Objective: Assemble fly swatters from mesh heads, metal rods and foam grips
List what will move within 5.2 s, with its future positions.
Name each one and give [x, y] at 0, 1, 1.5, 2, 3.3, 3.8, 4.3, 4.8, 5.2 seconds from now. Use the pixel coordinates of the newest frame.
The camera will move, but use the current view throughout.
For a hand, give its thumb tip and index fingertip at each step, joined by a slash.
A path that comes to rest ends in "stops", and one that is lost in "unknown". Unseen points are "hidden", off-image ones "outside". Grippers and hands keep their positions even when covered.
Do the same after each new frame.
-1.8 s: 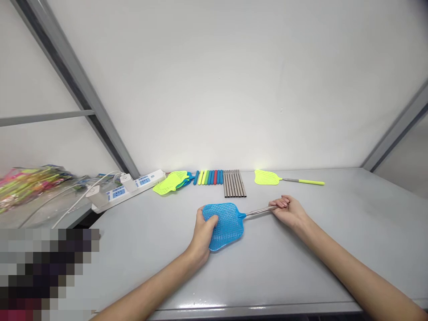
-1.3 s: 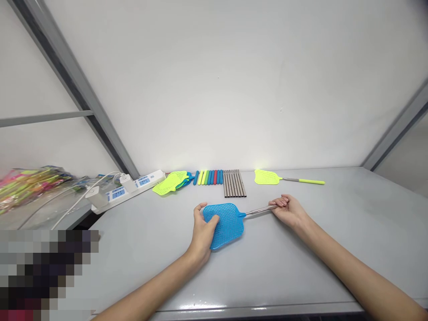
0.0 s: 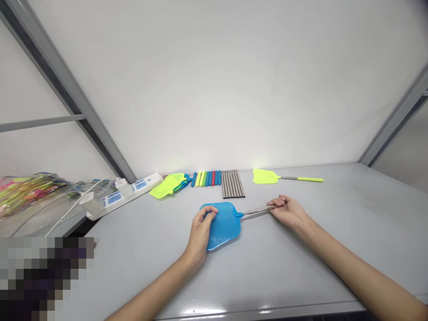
blue mesh swatter head with metal rod: [224, 223] [224, 225] [224, 223] [223, 217] [229, 210] stops
left hand: [216, 213]/[217, 215] [218, 213]/[212, 219] [213, 213]/[210, 209] [207, 209]/[211, 207] [212, 208]/[214, 215] [213, 207]/[211, 216] [215, 208]/[213, 218] [215, 208]/[218, 215] [215, 206]/[221, 210]
right hand: [278, 198]/[286, 203] [278, 198]/[286, 202] [278, 198]/[286, 203] [281, 198]/[290, 201] [288, 194]/[296, 196] stops

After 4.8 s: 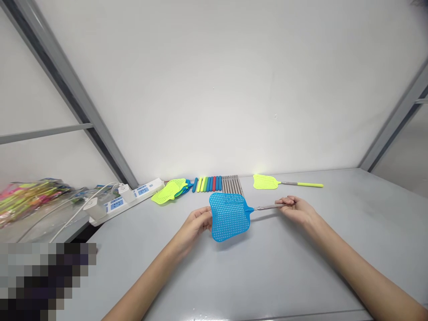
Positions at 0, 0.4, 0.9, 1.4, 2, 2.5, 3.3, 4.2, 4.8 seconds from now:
blue mesh swatter head with metal rod: [231, 216] [232, 216] [235, 216] [230, 211] [224, 229] [227, 235] [228, 237] [223, 227] [224, 224]
left hand: [216, 213]/[218, 220] [215, 211]/[222, 214] [217, 215]/[219, 221] [215, 208]/[220, 218] [222, 215]/[225, 216] [226, 220]/[227, 222] [225, 223]/[227, 224] [221, 213]/[223, 214] [225, 220]/[224, 227]
right hand: [286, 200]/[296, 202] [287, 200]/[296, 201] [289, 197]/[299, 199] [287, 200]/[297, 202] [281, 204]/[290, 212] [284, 205]/[291, 216] [284, 204]/[292, 216] [277, 198]/[285, 202] [274, 201]/[283, 202]

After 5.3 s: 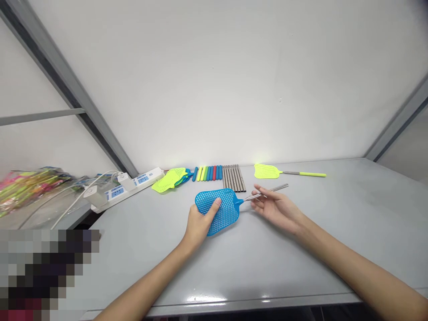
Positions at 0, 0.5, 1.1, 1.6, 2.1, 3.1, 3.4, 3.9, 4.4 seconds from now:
blue mesh swatter head with metal rod: [221, 210] [217, 217] [242, 252] [248, 257] [281, 262] [288, 267] [332, 235] [338, 218] [322, 233]
blue foam grip: [195, 174] [195, 174] [195, 174] [196, 174] [193, 175] [198, 180] [208, 184] [208, 181] [211, 184]
left hand: [219, 202]/[221, 204] [187, 186]/[201, 189] [203, 190]/[198, 182] [200, 185]/[199, 180] [194, 182]/[193, 176] [198, 182]/[192, 178] [206, 185]/[204, 181] [213, 188]/[211, 190] [216, 190]/[216, 191]
right hand: [262, 191]/[258, 185] [257, 195]/[246, 193] [256, 195]/[248, 199] [254, 198]/[249, 201] [253, 196]/[247, 200] [260, 197]/[249, 189] [264, 197]/[247, 193] [263, 199]/[249, 196] [266, 197]/[256, 186]

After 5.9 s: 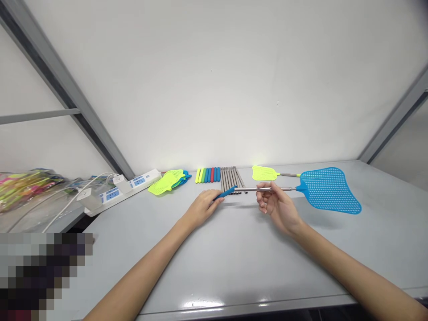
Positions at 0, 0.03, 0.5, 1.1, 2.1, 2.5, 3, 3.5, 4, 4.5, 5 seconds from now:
blue mesh swatter head with metal rod: [326, 189] [326, 189] [324, 190] [310, 182] [305, 185] [304, 184] [301, 177] [302, 181] [289, 180] [284, 188] [284, 193]
blue foam grip: [225, 193] [225, 193] [227, 193] [230, 200] [234, 203] [233, 207] [240, 216] [242, 216] [250, 223] [246, 242] [247, 243]
left hand: [223, 200]/[227, 196] [223, 200]/[227, 196] [222, 200]/[226, 195] [228, 205]/[229, 203] [231, 209]/[232, 207] [233, 213]/[232, 211] [245, 218]/[243, 221] [246, 216]/[245, 221] [249, 219]/[251, 230] [252, 229]/[256, 242] [251, 232]/[254, 246]
right hand: [273, 183]/[261, 187] [274, 182]/[262, 187] [272, 182]/[262, 185] [265, 188]/[256, 191] [258, 193]/[245, 195] [257, 195]/[245, 199] [264, 189]/[252, 193] [280, 180]/[270, 179] [281, 181]/[275, 178] [276, 189]/[277, 193] [278, 193]/[276, 197]

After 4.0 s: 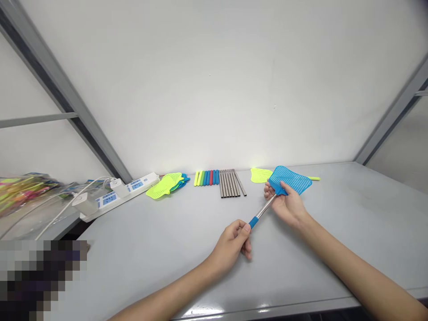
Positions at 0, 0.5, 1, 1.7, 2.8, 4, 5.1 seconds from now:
blue mesh swatter head with metal rod: [288, 182] [282, 190] [283, 196] [286, 191] [298, 190] [296, 202] [298, 206]
blue foam grip: [249, 226] [246, 245] [247, 247] [250, 248] [248, 218] [244, 218] [251, 228]
left hand: [248, 222]/[250, 233] [251, 232]/[256, 246] [251, 235]/[254, 250] [251, 232]/[258, 251] [242, 224]/[237, 234] [243, 223]/[238, 226] [252, 225]/[247, 243]
right hand: [279, 183]/[273, 181] [275, 192]/[275, 195] [277, 195]/[275, 199] [279, 191]/[270, 190] [290, 190]/[282, 186] [284, 200]/[283, 203] [287, 201]/[282, 213]

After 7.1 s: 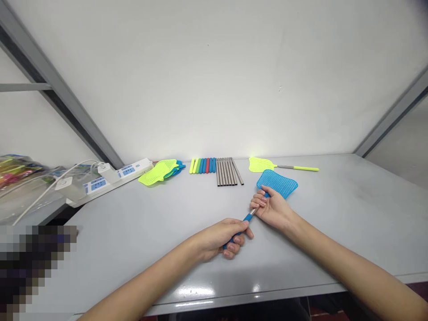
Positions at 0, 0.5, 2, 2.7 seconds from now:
blue mesh swatter head with metal rod: [276, 185] [276, 185] [267, 141] [260, 144]
blue foam grip: [239, 230] [239, 231] [232, 198] [239, 209]
left hand: [250, 221]/[254, 236] [251, 223]/[254, 238] [236, 197]/[229, 215] [241, 203]/[238, 222]
right hand: [260, 187]/[267, 195] [259, 189]/[265, 195] [237, 159]/[249, 174] [259, 147]/[253, 173]

